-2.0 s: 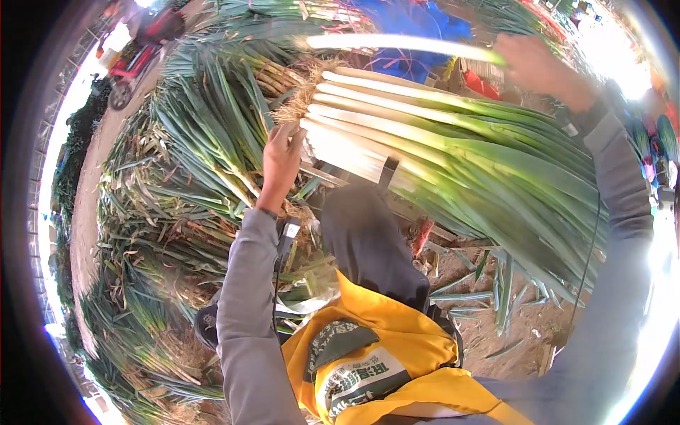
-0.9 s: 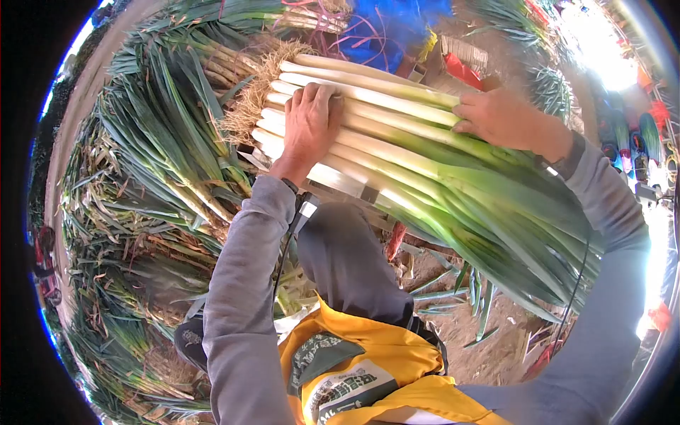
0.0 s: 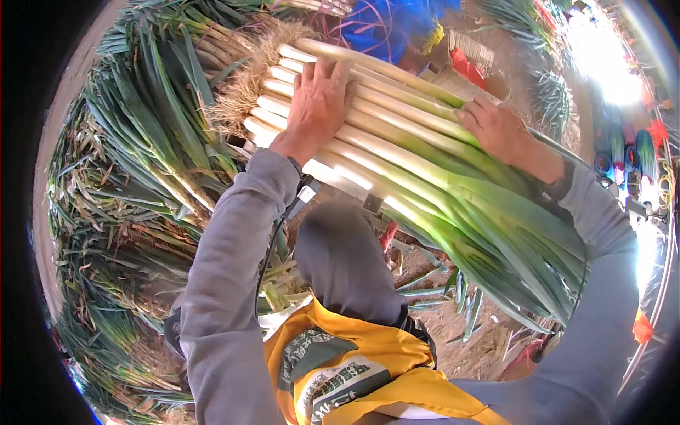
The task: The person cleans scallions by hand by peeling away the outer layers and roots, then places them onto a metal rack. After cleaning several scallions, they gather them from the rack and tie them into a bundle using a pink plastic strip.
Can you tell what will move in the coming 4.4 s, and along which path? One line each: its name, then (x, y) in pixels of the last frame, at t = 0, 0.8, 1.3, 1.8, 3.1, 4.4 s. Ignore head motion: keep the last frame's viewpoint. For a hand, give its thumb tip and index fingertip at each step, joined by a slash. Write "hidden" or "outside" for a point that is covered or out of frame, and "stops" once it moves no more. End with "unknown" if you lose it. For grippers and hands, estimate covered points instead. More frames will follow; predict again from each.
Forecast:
slender scallion with roots: hidden hidden hidden hidden (211, 276) (133, 393)
left hand: (351, 82)/(351, 70) (348, 88)/(348, 71) (310, 135)/(308, 110) (121, 336)/(119, 319) (155, 390)/(154, 375) (128, 406)/(117, 392)
right hand: (468, 125)/(459, 116) (496, 127)/(501, 124) (497, 124)/(489, 117) (345, 84)/(345, 70) (216, 280)/(216, 274) (163, 396)/(153, 385)

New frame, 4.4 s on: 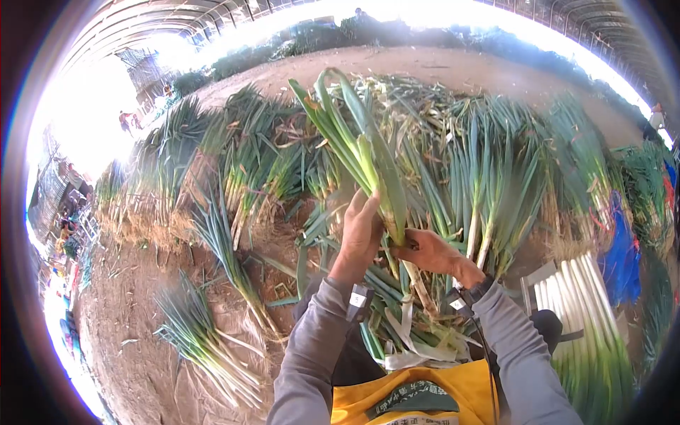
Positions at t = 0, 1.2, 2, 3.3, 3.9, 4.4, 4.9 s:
slender scallion with roots: (390, 207) (413, 244) (383, 228) (374, 221) (391, 224) (359, 208) (364, 219)
left hand: (376, 191)/(382, 180) (410, 214)/(411, 206) (375, 202)/(381, 195) (372, 206)/(363, 186) (379, 203)/(383, 195) (346, 184)/(351, 175) (360, 210)/(358, 193)
right hand: (395, 251)/(392, 239) (426, 255)/(419, 255) (388, 221)/(389, 216) (402, 274)/(405, 258) (394, 234)/(394, 227) (423, 269)/(418, 253) (417, 311)/(409, 295)

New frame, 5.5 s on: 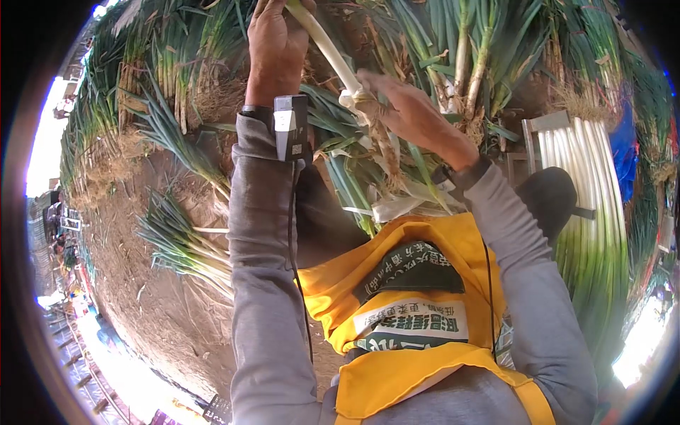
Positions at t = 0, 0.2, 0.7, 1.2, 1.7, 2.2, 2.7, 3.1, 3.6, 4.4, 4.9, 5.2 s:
slender scallion with roots: (303, 16) (290, 19) (239, 29) (235, 53) (213, 53) (209, 40) (240, 40) (238, 42) (257, 30) (210, 36) (203, 80) (228, 76)
left hand: outside outside (225, 17)/(238, 14) (209, 33)/(225, 31) (182, 54)/(191, 44) (193, 37)/(196, 36) (183, 36)/(195, 29) (191, 33)/(206, 23) (208, 22)/(217, 23) (182, 32)/(196, 23) (167, 71)/(181, 63) (169, 69)/(184, 63)
right hand: (365, 105)/(370, 90) (334, 80)/(342, 82) (343, 126)/(349, 122) (419, 183)/(424, 183) (488, 134)/(484, 128) (381, 202)/(377, 196) (359, 106)/(357, 94) (395, 159)/(393, 146) (329, 92)/(334, 57) (365, 118)/(373, 86) (391, 171)/(389, 177) (467, 209)/(460, 206)

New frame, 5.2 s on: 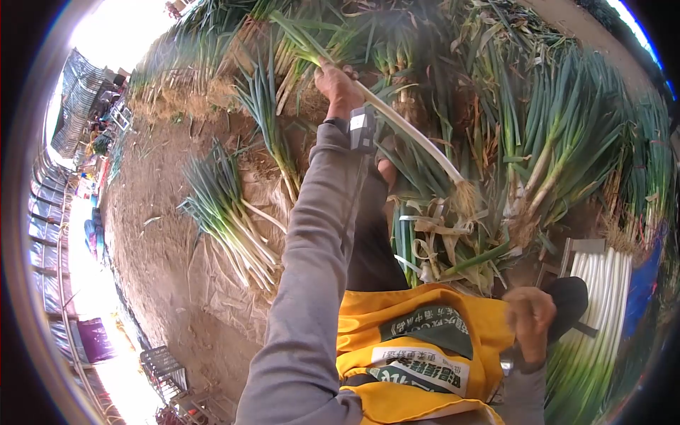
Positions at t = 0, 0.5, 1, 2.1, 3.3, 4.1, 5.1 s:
slender scallion with roots: (367, 95) (484, 115) (440, 91) (434, 81) (317, 101) hidden hidden
thick leafy scallion: hidden hidden hidden hidden hidden (468, 182) (453, 175)
left hand: (320, 55)/(335, 59) (475, 76)/(485, 87) (422, 54)/(438, 60) (403, 40)/(402, 36) (271, 77)/(270, 73) (330, 89)/(341, 81) (411, 83)/(424, 82)
right hand: (517, 289)/(511, 286) (520, 92)/(518, 83) (586, 77)/(570, 67) (525, 121)/(521, 120) (469, 206)/(471, 202) (470, 200)/(472, 202) (457, 184)/(460, 185)

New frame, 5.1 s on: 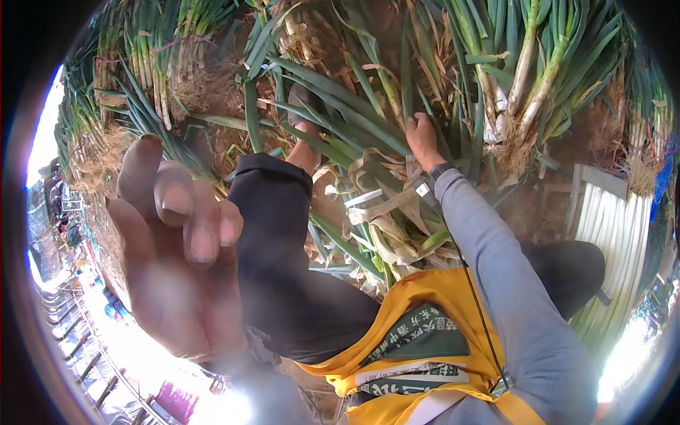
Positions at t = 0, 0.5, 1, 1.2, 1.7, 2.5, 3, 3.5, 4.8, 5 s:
thick leafy scallion: (397, 106) (401, 97) (409, 118) (387, 137) (319, 114) (230, 60) (292, 94) (238, 122) (478, 78) (533, 114)
pink plastic strip: hidden hidden hidden hidden hidden hidden outside (297, 144) hidden hidden
left hand: (115, 207)/(153, 129) (121, 188)/(167, 111) outside (286, 3)/outside (126, 23)/outside (136, 22)/outside (216, 2)/outside (259, 27)/outside (501, 147)/outside (524, 176)/(526, 37)
right hand: (408, 116)/(414, 112) (403, 136)/(411, 129) (423, 234)/(425, 197) (419, 209)/(421, 166) (407, 211)/(412, 199) (322, 145)/(308, 58) (305, 154)/(318, 75) (390, 255)/(397, 220) unknown

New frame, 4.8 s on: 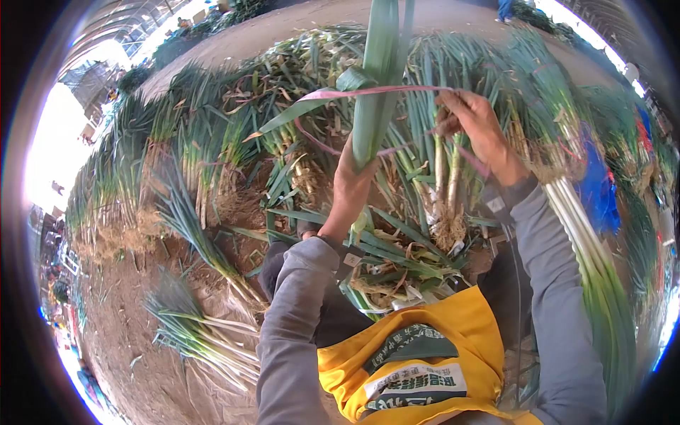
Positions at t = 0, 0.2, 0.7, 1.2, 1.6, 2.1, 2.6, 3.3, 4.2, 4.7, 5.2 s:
thick leafy scallion: (364, 149) (374, 149) (315, 135) (363, 125) (391, 107) (269, 150) (229, 196) (248, 176) (335, 139) (297, 140) (278, 150)
pink plastic strip: (398, 89) (387, 100) (350, 209) (338, 211) (375, 148) (373, 181) (491, 109) (554, 161) hidden hidden hidden
left hand: (376, 161)/(358, 131) (384, 165)/(372, 138) (324, 134)/(307, 122) (357, 158)/(354, 140) (354, 175)/(358, 158) (265, 138)/(268, 132) (231, 193)/(221, 188) (221, 162)/(235, 160) (323, 127)/(336, 125) (288, 131)/(291, 127) (258, 138)/(262, 133)
right hand: (444, 96)/(436, 105) (432, 138)/(421, 125) (393, 250)/(391, 232) (378, 168)/(383, 147) (411, 145)/(410, 123) (390, 156)/(382, 145) (517, 114)/(509, 119) (540, 114)/(533, 121) (391, 161)/(388, 139) (342, 187)/(337, 176) (401, 246)/(397, 243)

